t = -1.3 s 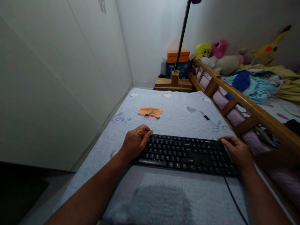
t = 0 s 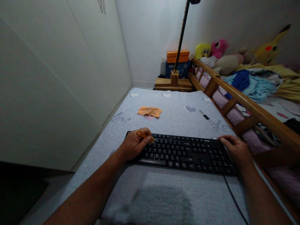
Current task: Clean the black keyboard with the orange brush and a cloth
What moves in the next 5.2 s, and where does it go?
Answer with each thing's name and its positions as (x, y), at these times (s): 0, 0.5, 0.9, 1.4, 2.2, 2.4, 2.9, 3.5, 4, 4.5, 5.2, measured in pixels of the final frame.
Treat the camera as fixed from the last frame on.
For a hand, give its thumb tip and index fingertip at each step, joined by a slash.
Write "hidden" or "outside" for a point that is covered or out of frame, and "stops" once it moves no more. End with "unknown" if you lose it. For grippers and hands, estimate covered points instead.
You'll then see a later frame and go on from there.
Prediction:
orange brush: (145, 137) (143, 134) (131, 133) (119, 131) (140, 138) (137, 138) (122, 135) (132, 138) (129, 139) (116, 135) (144, 139)
left hand: (150, 136)/(150, 141) (146, 137)/(146, 138) (135, 136)/(135, 137) (123, 131)/(121, 132) (144, 141)/(144, 141) (140, 141)/(141, 141) (126, 139)/(125, 139) (135, 141)/(136, 140) (133, 144)/(132, 144) (120, 139)/(121, 138) (149, 142)/(149, 143)

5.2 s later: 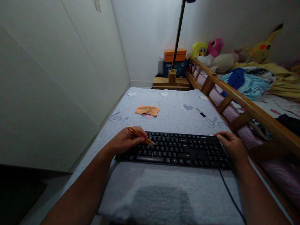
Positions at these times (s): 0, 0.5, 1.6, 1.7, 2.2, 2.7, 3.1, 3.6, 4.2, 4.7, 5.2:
orange brush: (141, 136) (130, 132) (111, 128) (112, 125) (147, 133) (148, 138) (144, 138) (127, 134) (111, 132) (133, 133) (177, 163)
left hand: (146, 139)/(147, 140) (134, 135)/(135, 136) (117, 131)/(118, 130) (119, 127)/(120, 126) (151, 136)/(152, 134) (152, 141)/(153, 141) (146, 140)/(147, 141) (130, 137)/(130, 138) (117, 134)/(116, 134) (136, 134)/(137, 134) (175, 170)/(178, 174)
right hand: (217, 135)/(216, 136) (217, 135)/(216, 136) (217, 135)/(215, 136) (217, 135)/(215, 136) (218, 135)/(216, 136) (217, 135)/(216, 136) (218, 135)/(216, 136) (218, 135)/(216, 136) (218, 135)/(216, 136) (229, 132)/(223, 135) (222, 138)/(218, 138)

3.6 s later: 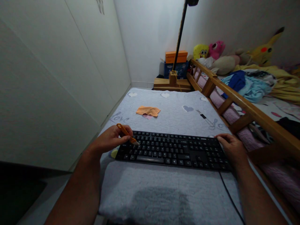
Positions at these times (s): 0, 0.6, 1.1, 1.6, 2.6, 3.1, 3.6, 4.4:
orange brush: (127, 134) (112, 131) (133, 133) (177, 164) (220, 134) (203, 126) (209, 124) (208, 128)
left hand: (131, 138)/(131, 138) (118, 134)/(117, 134) (137, 135)/(138, 134) (175, 170)/(178, 174) (147, 126)/(148, 129) (138, 122)/(136, 124) (141, 121)/(140, 122) (145, 113)/(146, 108)
right hand: (218, 137)/(216, 138) (218, 137)/(216, 138) (229, 134)/(223, 136) (222, 140)/(218, 139) (240, 135)/(239, 137) (215, 129)/(215, 129) (217, 128)/(221, 129) (218, 132)/(217, 133)

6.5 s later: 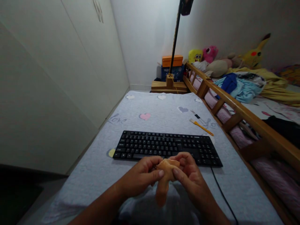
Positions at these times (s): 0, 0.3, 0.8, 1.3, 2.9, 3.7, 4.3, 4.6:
light orange cloth: (165, 176) (168, 173) (176, 181) (215, 156) (204, 149) (234, 170) (234, 174) (231, 168)
left hand: (167, 174)/(168, 173) (165, 170)/(164, 170) (177, 170)/(176, 170) (141, 132)/(140, 134) (120, 126)/(119, 126) (122, 127)/(120, 127) stops
right hand: (175, 168)/(175, 160) (168, 182)/(164, 179) (180, 182)/(170, 175) (211, 156)/(209, 150) (210, 148)/(207, 143) (233, 174)/(228, 175) (239, 168)/(237, 167) (231, 173)/(228, 173)

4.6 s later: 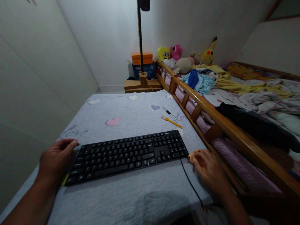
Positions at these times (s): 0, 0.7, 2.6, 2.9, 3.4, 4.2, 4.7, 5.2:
light orange cloth: (194, 156) (199, 156) (191, 140) (185, 134) (182, 134) (181, 135) (184, 140) (182, 135)
left hand: (78, 142)/(78, 143) (81, 143)/(79, 143) (82, 141)/(80, 143) (84, 141)/(82, 142) (87, 142)/(90, 141) stops
right hand: (194, 161)/(193, 161) (202, 155)/(198, 145) (186, 134)/(188, 133) (181, 133)/(181, 134) (179, 134)/(177, 135) (180, 136)/(177, 136) (183, 141)/(180, 143) (180, 135)/(176, 136)

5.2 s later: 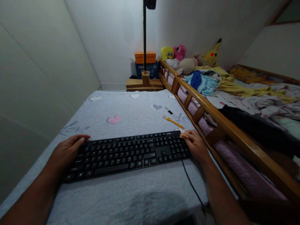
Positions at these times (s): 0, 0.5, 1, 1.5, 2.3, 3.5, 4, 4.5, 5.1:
light orange cloth: (184, 136) (187, 142) (183, 135) (187, 142) (189, 146) (193, 150) (186, 135) (188, 141) (191, 146)
right hand: (183, 136)/(179, 137) (186, 143)/(183, 146) (184, 136)/(179, 136) (185, 142)/(182, 145) (187, 146)/(185, 151) (192, 150)/(192, 156) (187, 136)/(182, 136) (188, 141)/(185, 143) (191, 147)/(189, 151)

